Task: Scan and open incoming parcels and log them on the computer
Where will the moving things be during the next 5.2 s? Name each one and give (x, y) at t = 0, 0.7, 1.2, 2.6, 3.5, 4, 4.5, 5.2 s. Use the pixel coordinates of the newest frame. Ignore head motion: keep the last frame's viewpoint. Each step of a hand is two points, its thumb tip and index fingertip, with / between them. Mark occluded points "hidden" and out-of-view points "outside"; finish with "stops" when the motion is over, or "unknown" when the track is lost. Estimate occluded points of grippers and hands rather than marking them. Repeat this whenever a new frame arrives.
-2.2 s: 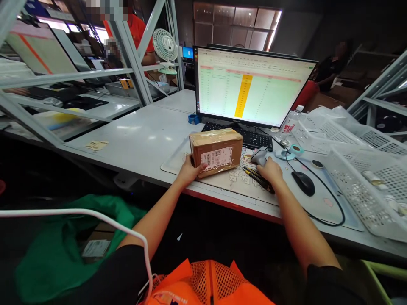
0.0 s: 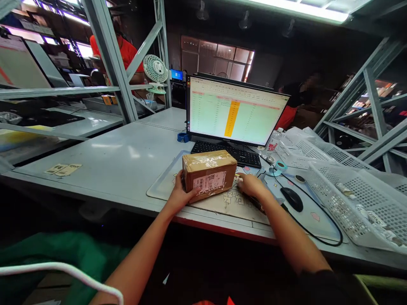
taped cardboard parcel with shipping label: (209, 175) (205, 182) (204, 183) (198, 178) (181, 179) (192, 186) (196, 190) (196, 188)
black and yellow utility knife: (252, 199) (247, 175) (246, 178) (224, 182) (222, 180) (247, 189) (249, 185) (254, 179)
left hand: (200, 186)/(186, 171) (194, 198)/(193, 181) (196, 198)/(194, 186) (196, 186)/(201, 162) (166, 190)/(160, 159) (176, 189)/(168, 168) (190, 186)/(190, 180) (192, 186)/(190, 182)
right hand: (238, 181)/(238, 177) (238, 173)/(233, 169) (237, 177)/(233, 168) (229, 184)/(222, 175) (223, 179)/(215, 175) (241, 189)/(237, 182) (180, 165)/(174, 165) (242, 185)/(236, 185)

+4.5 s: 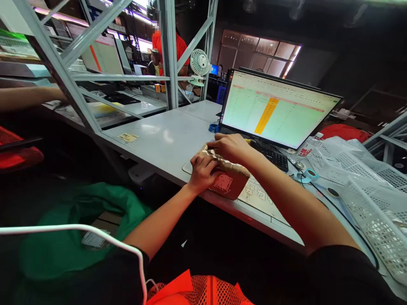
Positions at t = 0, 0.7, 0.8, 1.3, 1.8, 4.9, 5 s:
black and yellow utility knife: (275, 183) (282, 176) (267, 184) (278, 197) stops
white and pale blue product box: hidden hidden hidden hidden (230, 162) (228, 165) (237, 156)
left hand: (220, 169)/(220, 164) (222, 168)/(221, 165) (226, 172)/(225, 164) (229, 169)/(230, 167) (237, 177)/(233, 169) (219, 171)/(214, 163) (228, 175)/(217, 158)
right hand: (216, 148)/(211, 147) (267, 180)/(260, 179) (264, 186)/(259, 181) (226, 159)/(228, 153) (227, 145)/(234, 155) (342, 248)/(337, 236) (301, 191)/(301, 182)

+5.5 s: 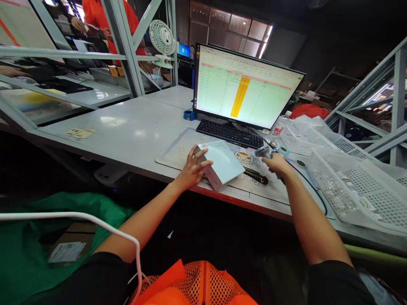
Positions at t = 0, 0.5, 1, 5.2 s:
grey barcode scanner: (267, 154) (238, 135) (261, 158) hidden
white and pale blue product box: (219, 164) (223, 169) (209, 147) hidden
left hand: (200, 169)/(211, 163) (203, 172)/(209, 162) (203, 162)/(191, 147) unknown
right hand: (260, 159)/(264, 162) (237, 144)/(247, 150) (255, 155)/(259, 152) unknown

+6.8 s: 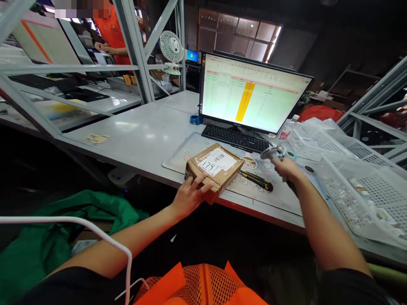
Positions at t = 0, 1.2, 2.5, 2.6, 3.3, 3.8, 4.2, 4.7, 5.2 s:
grey barcode scanner: (275, 155) (269, 164) (272, 170) stops
black and yellow utility knife: (257, 180) (257, 180) (256, 174) (254, 169) (251, 177) (253, 181) (257, 172) (230, 166) (238, 156)
brown cardboard parcel with white print: (214, 169) (209, 161) (206, 161) (206, 161) (206, 163) (208, 158) (209, 154) (207, 159) (207, 158)
left hand: (203, 191)/(212, 184) (195, 171)/(191, 155) (195, 172)/(194, 160) (194, 172)/(194, 159) (196, 173)/(194, 158) (196, 169)/(189, 145) (207, 167)/(211, 135) (206, 171)/(209, 141) (201, 176)/(194, 133)
right hand: (270, 161)/(273, 167) (267, 161)/(271, 161) (246, 167)/(245, 163) (244, 160)/(242, 156) (240, 166)/(235, 158) (242, 172)/(240, 163) (245, 163)/(243, 149) (232, 173)/(227, 163) (234, 157)/(220, 144)

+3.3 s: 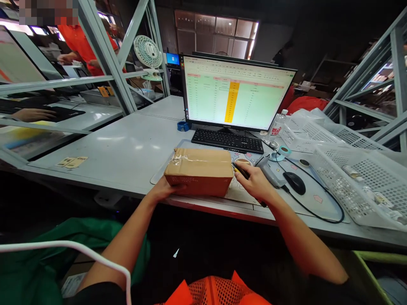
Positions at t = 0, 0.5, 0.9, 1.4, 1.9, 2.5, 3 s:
black and yellow utility knife: (249, 181) (251, 185) (254, 176) (225, 174) (232, 163) (241, 165) (250, 177)
left hand: (189, 186)/(186, 168) (188, 182)/(178, 156) (200, 179)/(199, 143) (199, 183)/(198, 151) (193, 192)/(179, 146) (177, 183)/(166, 147) (184, 174)/(165, 149)
right hand: (235, 172)/(229, 164) (238, 179)/(236, 168) (241, 169)/(236, 154) (228, 182)/(221, 171) (227, 168)/(210, 155) (244, 168)/(228, 160) (245, 175)/(241, 168)

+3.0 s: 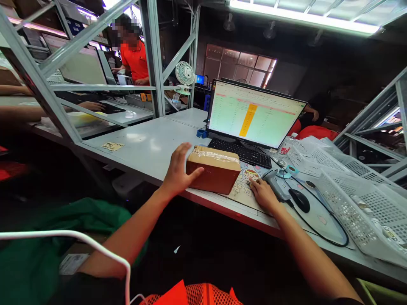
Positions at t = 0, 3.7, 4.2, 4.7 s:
black and yellow utility knife: (256, 186) (263, 191) stops

